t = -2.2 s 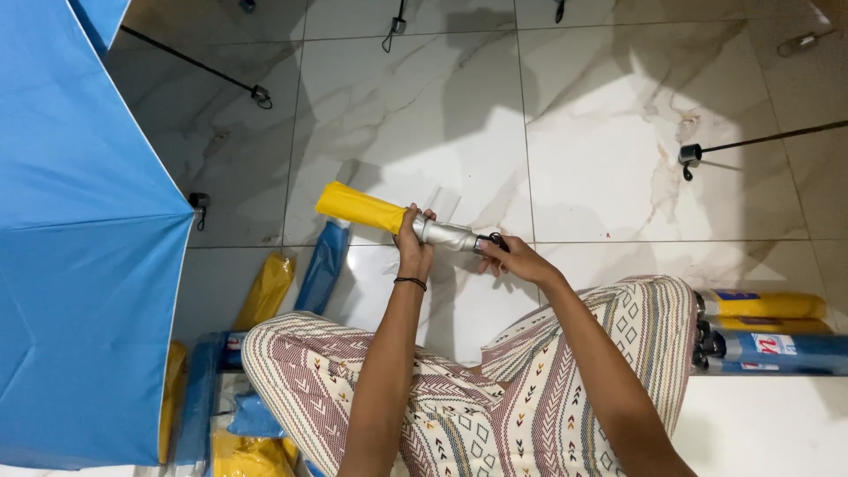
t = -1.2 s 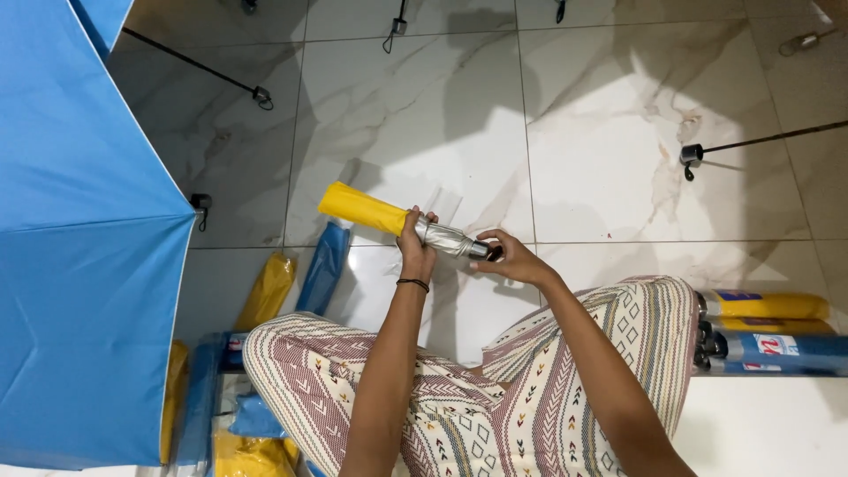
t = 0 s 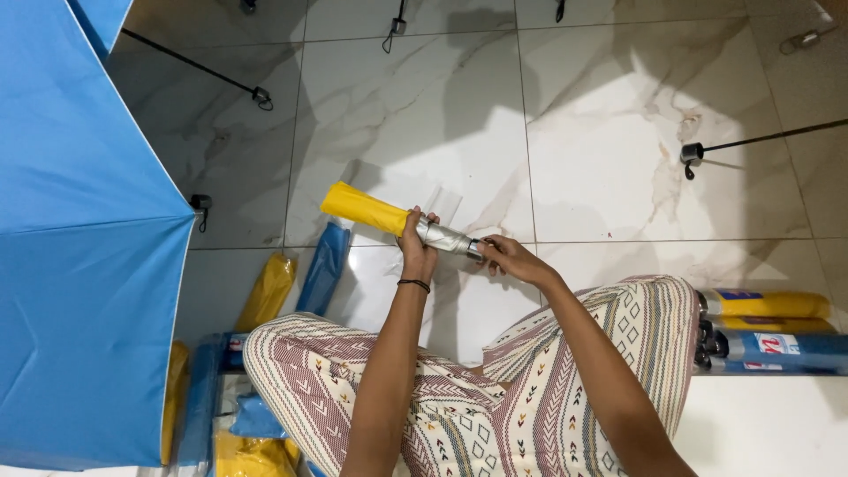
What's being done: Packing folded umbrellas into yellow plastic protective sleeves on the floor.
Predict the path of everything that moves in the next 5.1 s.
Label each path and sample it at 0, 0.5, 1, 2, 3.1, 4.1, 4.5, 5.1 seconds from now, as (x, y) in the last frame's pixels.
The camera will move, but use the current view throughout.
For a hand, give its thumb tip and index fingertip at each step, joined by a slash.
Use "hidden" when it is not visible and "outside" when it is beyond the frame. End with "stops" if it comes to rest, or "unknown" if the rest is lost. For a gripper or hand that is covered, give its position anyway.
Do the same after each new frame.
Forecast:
yellow umbrella sleeve: (371, 211) (374, 211) (377, 211) (380, 211) (383, 212) (388, 207) (389, 206) (395, 206)
left hand: (419, 206)/(414, 211) (421, 206)/(417, 211) (424, 206)/(420, 212) (428, 208)/(423, 214) (430, 209)/(426, 214) (440, 212)/(433, 213) stops
right hand: (477, 247)/(476, 261) (474, 242)/(474, 274) (471, 250)/(471, 261) (467, 276)/(473, 242) (468, 245)/(470, 252) (467, 248)/(470, 259) (457, 269)/(471, 241) (458, 264)/(469, 237)

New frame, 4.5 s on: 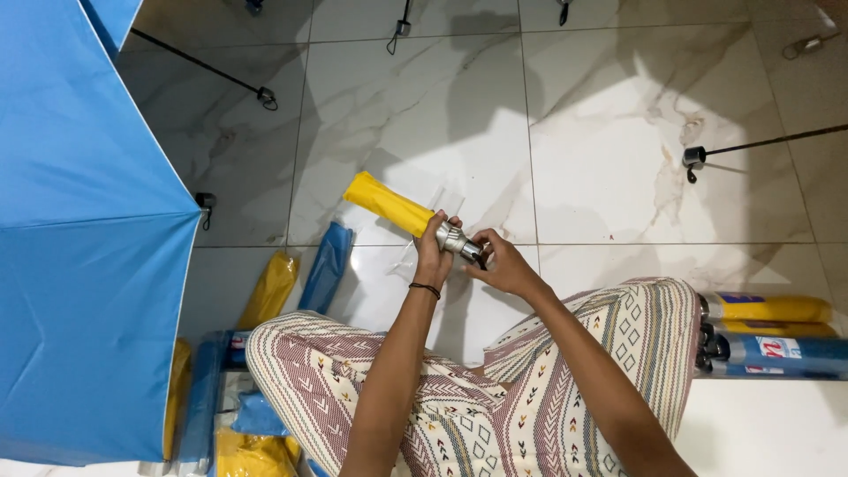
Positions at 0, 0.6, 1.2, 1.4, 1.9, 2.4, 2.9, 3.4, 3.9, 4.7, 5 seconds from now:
folded silver umbrella: (429, 227) (429, 226) (429, 226) (429, 226) (428, 222) (436, 219) (440, 215) (442, 219) (422, 227) (440, 201) (453, 193)
yellow umbrella sleeve: (394, 207) (399, 206) (402, 207) (401, 206) (403, 205) (420, 203) (426, 201) (429, 209) (402, 219) (424, 188) (440, 182)
left hand: (447, 212)/(438, 215) (448, 213)/(438, 215) (451, 213)/(443, 216) (452, 212)/(444, 216) (452, 212)/(446, 217) (465, 218)/(459, 220) (479, 221)/(468, 221) (467, 216)/(475, 221) (409, 205)/(427, 212) (461, 211)/(450, 207) (440, 205)/(467, 212)
right hand: (460, 269)/(474, 241) (461, 265)/(473, 238) (461, 264)/(474, 241) (461, 263)/(474, 245) (459, 264)/(474, 240) (459, 255)/(473, 263) (457, 253)/(472, 257) (468, 241)/(471, 252) (462, 254)/(468, 248) (478, 234)/(474, 235) (491, 225)/(486, 225)

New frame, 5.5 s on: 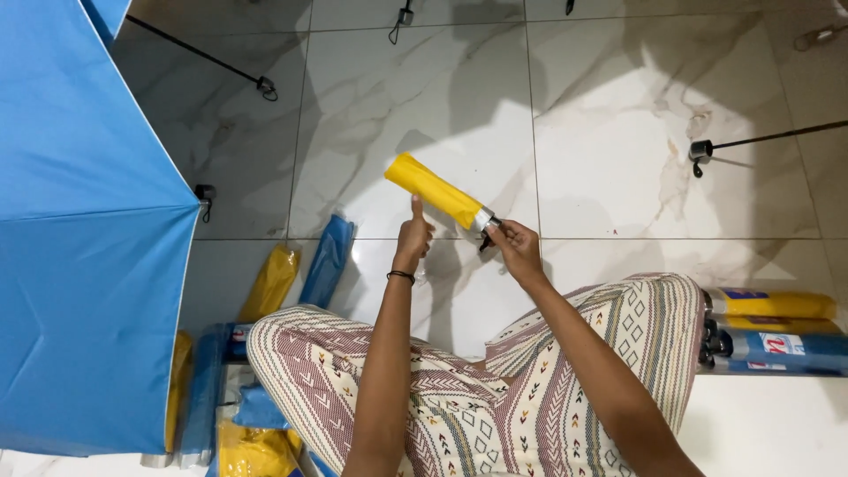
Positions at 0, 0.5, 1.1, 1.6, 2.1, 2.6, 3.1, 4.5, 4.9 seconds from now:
folded silver umbrella: (447, 197) (426, 222) (428, 222) (430, 220) (436, 214) (439, 212) (473, 212) (475, 226) (484, 221)
yellow umbrella sleeve: (435, 189) (414, 218) (412, 216) (415, 215) (428, 210) (431, 208) (464, 209) (467, 217) (478, 211)
blue label card: hidden hidden hidden hidden hidden (463, 255) (492, 235) (479, 228) (485, 223)
left hand: (419, 196)/(435, 231) (428, 198)/(430, 209) (429, 198)/(422, 208) (428, 194)/(426, 205) (425, 200)/(437, 199) (426, 198)/(442, 195) (483, 217)/(478, 205) (483, 214)/(479, 223) (476, 213)/(466, 212)
right hand: (489, 227)/(489, 222) (470, 241)/(469, 242) (468, 253)/(477, 232) (466, 258)/(477, 236) (462, 258)/(475, 248) (467, 246)/(470, 245) (495, 217)/(498, 221) (476, 237)/(483, 221) (477, 232)/(475, 232)

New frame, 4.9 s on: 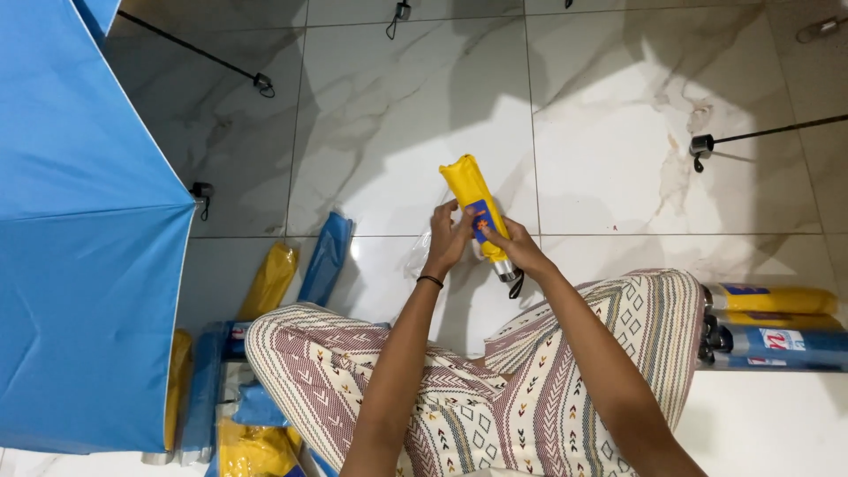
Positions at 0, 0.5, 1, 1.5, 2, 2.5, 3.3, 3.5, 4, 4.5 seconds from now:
folded silver umbrella: (482, 217) (493, 215) (519, 195) (529, 195) (557, 186) (566, 187) (557, 188) (557, 188) (558, 188) (542, 187)
yellow umbrella sleeve: (477, 208) (491, 205) (519, 184) (527, 183) (560, 176) (568, 177) (559, 178) (559, 178) (560, 178) (543, 178)
blue label card: (481, 221) (491, 215) (517, 200) (525, 196) (553, 185) (563, 183) (554, 186) (554, 186) (554, 185) (537, 189)
clear plastic bag: (435, 232) (444, 219) (469, 220) (488, 217) (488, 211) (491, 203) (484, 210) (484, 210) (483, 211) (471, 213)
left hand: (475, 209)/(464, 209) (450, 242)/(427, 222) (462, 255)/(453, 219) (468, 258)/(464, 219) (453, 216)/(440, 197) (447, 205)/(433, 194) (431, 197)/(429, 190) (431, 193)/(427, 186) (427, 194)/(429, 195) (408, 199)/(416, 198)
right hand: (475, 229)/(474, 229) (483, 223)/(487, 223) (509, 208)/(510, 200) (519, 204)/(527, 200) (547, 189)/(551, 192) (557, 188)/(558, 193) (549, 189)/(552, 193) (549, 189)/(551, 193) (547, 189)/(552, 194) (532, 195)/(539, 195)

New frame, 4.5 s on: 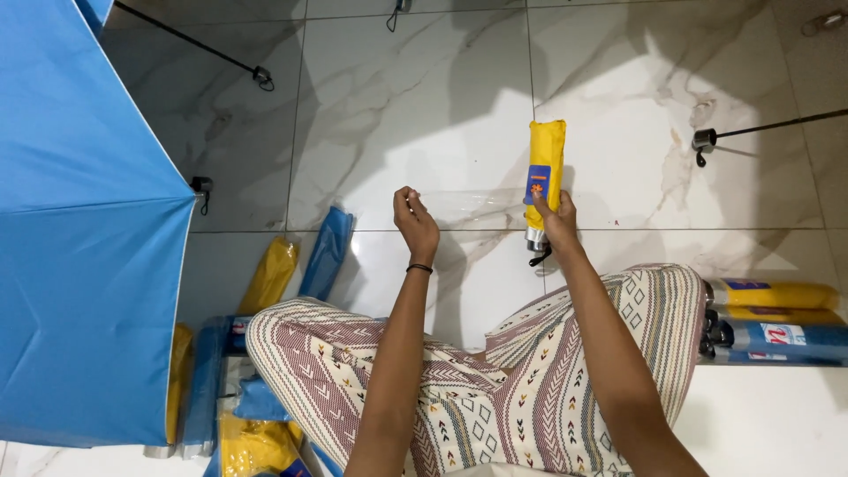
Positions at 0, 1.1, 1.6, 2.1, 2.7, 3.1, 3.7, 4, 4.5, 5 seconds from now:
folded silver umbrella: (543, 183) (561, 181) (561, 181) (554, 182) (552, 184) (557, 183) (554, 186) (544, 191) (507, 200) (499, 218)
yellow umbrella sleeve: (545, 174) (564, 170) (563, 172) (556, 173) (554, 175) (559, 172) (555, 177) (547, 180) (506, 190) (493, 207)
blue label card: (538, 184) (556, 179) (554, 180) (549, 182) (546, 185) (550, 182) (548, 184) (540, 186) (503, 200) (499, 222)
clear plastic bag: (472, 208) (489, 200) (487, 201) (482, 204) (482, 206) (485, 206) (479, 205) (469, 190) (430, 189) (406, 205)
left hand: (408, 194)/(416, 193) (439, 192)/(439, 191) (433, 191)/(435, 192) (427, 195)/(431, 196) (423, 200)/(425, 197) (432, 203)/(435, 186) (408, 197)/(390, 185) (400, 197)/(430, 196) (428, 192)/(424, 181) (391, 201)/(398, 191)
right hand: (533, 190)/(540, 191) (550, 185)/(560, 189) (548, 184)/(555, 189) (541, 188)/(552, 191) (539, 189)/(550, 192) (545, 189)/(555, 192) (541, 188)/(549, 191) (536, 190)/(536, 195) (501, 205)/(504, 208) (498, 227)/(499, 224)

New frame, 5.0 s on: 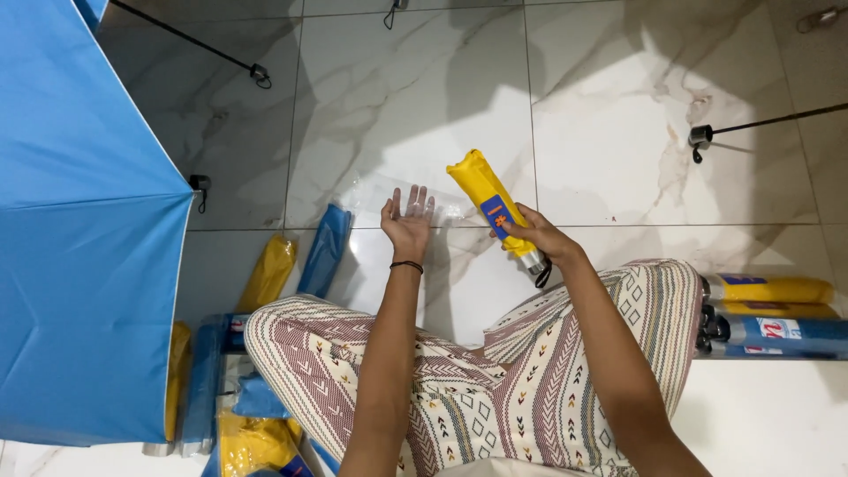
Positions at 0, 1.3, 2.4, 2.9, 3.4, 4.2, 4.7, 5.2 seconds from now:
folded silver umbrella: (498, 213) (487, 233) (475, 236) stops
yellow umbrella sleeve: (492, 203) (479, 227) (466, 231) (464, 222) (463, 222) (470, 227) stops
blue label card: (498, 217) (487, 240) (472, 245) (472, 235) (472, 234) (479, 239) stops
clear plastic bag: (404, 201) (387, 191) (380, 170) (407, 157) (402, 158) (401, 158) (405, 158) (412, 163)
left hand: (390, 197)/(397, 188) (375, 191)/(373, 181) (400, 183)/(385, 188) (438, 186)/(429, 184) (433, 184)/(422, 185) (425, 186)/(421, 187) (426, 186)/(427, 186) (438, 185)/(433, 186)
right hand: (497, 222)/(497, 219) (496, 244)/(497, 228) (474, 253)/(475, 241) (472, 243)/(474, 235) (474, 241)/(473, 238) (479, 243)/(474, 243) (479, 244)/(474, 242) (477, 237)/(474, 238)

